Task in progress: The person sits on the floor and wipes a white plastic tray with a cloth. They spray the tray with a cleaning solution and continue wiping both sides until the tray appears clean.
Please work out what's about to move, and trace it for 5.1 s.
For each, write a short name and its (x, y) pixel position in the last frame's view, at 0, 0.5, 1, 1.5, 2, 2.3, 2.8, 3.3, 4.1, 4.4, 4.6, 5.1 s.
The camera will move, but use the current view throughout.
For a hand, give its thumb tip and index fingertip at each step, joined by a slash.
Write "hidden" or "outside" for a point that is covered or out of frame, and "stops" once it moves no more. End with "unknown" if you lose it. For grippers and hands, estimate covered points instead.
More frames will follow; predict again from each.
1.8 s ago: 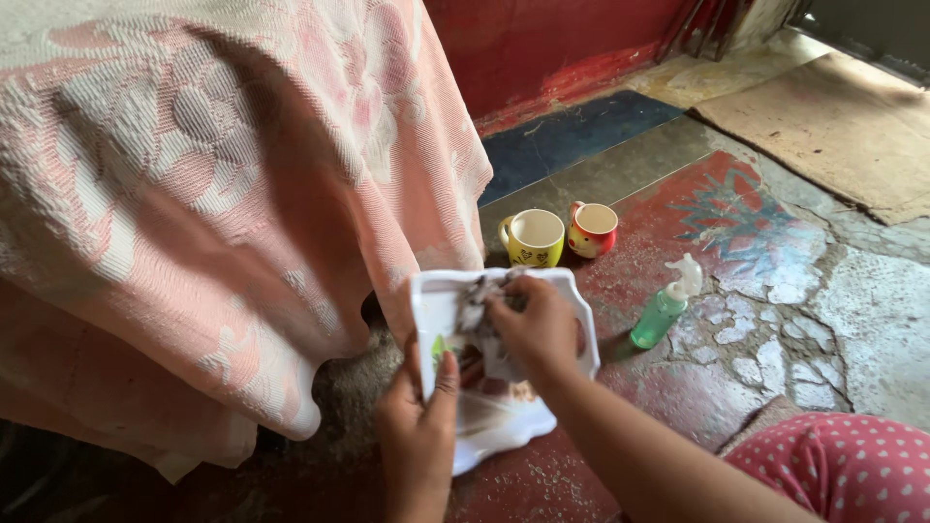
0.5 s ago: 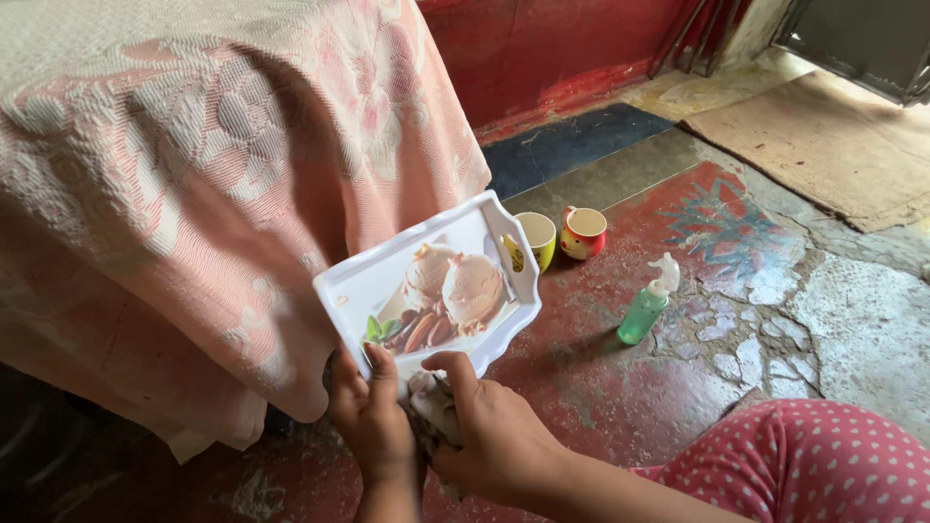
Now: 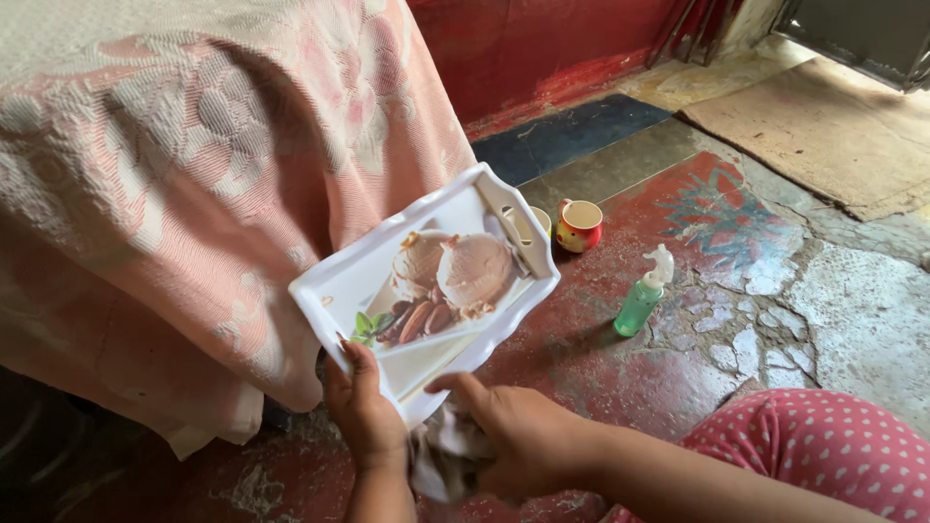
white plastic tray with ice cream print: (429, 295) (447, 299) (451, 295) (444, 291) (444, 298) (448, 315) (501, 351) (511, 366) (479, 371) (488, 371) stops
grayish cleaning cloth: (448, 453) (481, 350) (443, 430) (456, 361) (510, 331) (545, 314) (476, 382) (493, 362) (488, 347) (483, 313) (473, 317) (466, 367)
left hand: (350, 343)/(360, 325) (377, 338)/(381, 318) (382, 337)/(389, 322) (379, 334)/(377, 314) (361, 335)/(362, 317) (364, 335)/(380, 325) (396, 330)/(431, 340) (460, 342)/(446, 381) (403, 317)/(423, 352) (390, 327)/(429, 370) (380, 327)/(424, 345) (387, 343)/(431, 344)
right hand: (484, 467)/(439, 382) (508, 391)/(492, 324) (473, 465)/(422, 416) (492, 400)/(453, 353) (505, 383)/(487, 342) (533, 349)/(527, 322) (496, 390)/(498, 369) (501, 363)/(508, 344) (482, 377)/(477, 341) (460, 370)/(447, 337) (445, 375)/(441, 339) (450, 359)/(452, 343)

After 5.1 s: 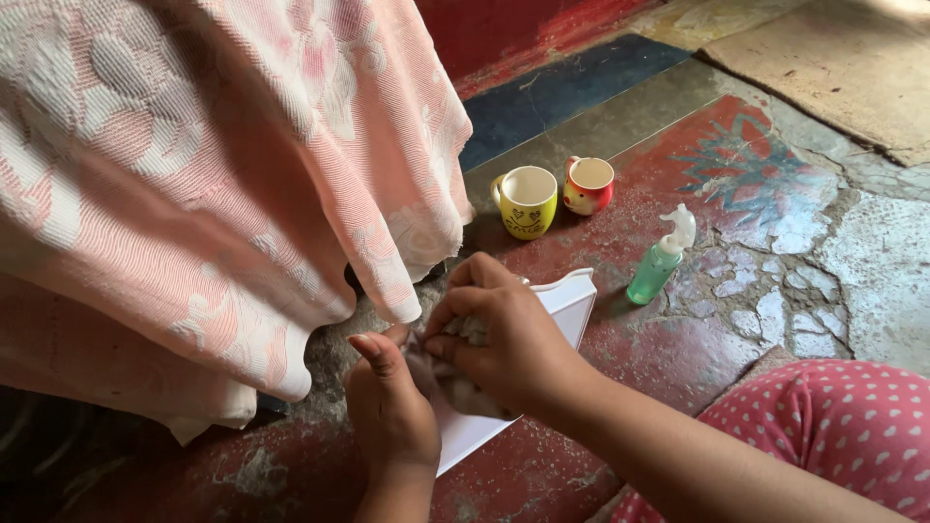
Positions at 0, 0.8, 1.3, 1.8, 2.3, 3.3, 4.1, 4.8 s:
white plastic tray with ice cream print: (487, 370) (483, 376) (484, 370) (477, 388) (477, 382) (475, 377) (488, 374) (480, 379)
grayish cleaning cloth: (458, 363) (451, 329) (459, 323) (508, 326) (507, 372) (500, 402) (500, 406) (509, 384)
left hand: (362, 342)/(423, 335) (376, 323)/(416, 387) (385, 319)/(423, 375) (380, 316)/(420, 353) (377, 321)/(418, 385) (388, 320)/(429, 357) (374, 327)/(416, 383) (354, 332)/(412, 360)
right hand: (440, 355)/(441, 337) (466, 344)/(464, 320) (467, 353)/(468, 327) (508, 326)/(497, 302) (477, 346)/(475, 329) (470, 355)/(455, 334) (466, 330)/(472, 314) (506, 338)/(484, 316)

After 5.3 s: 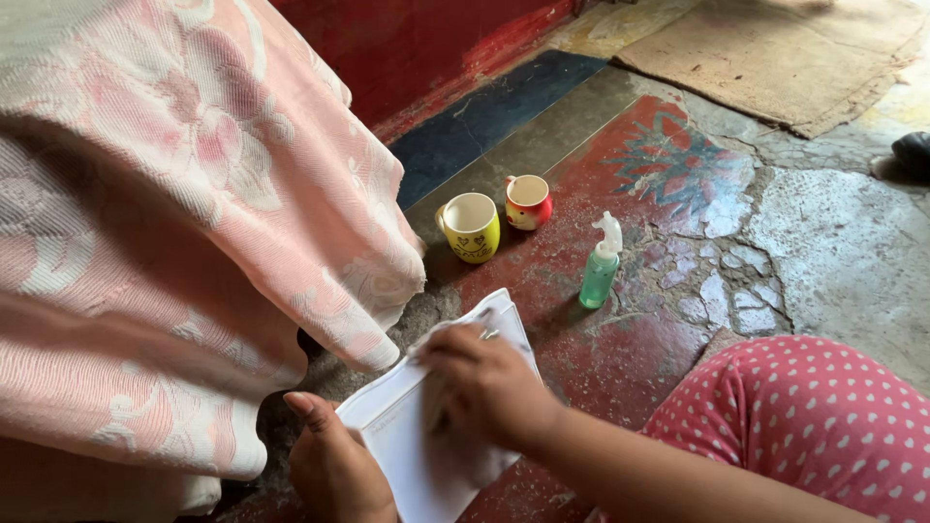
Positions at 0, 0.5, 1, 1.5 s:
grayish cleaning cloth: (468, 421) (483, 369) (485, 393) (519, 392)
right hand: (455, 388)/(428, 364) (443, 418)/(426, 392) (464, 395)/(439, 371) (513, 310)/(504, 315)

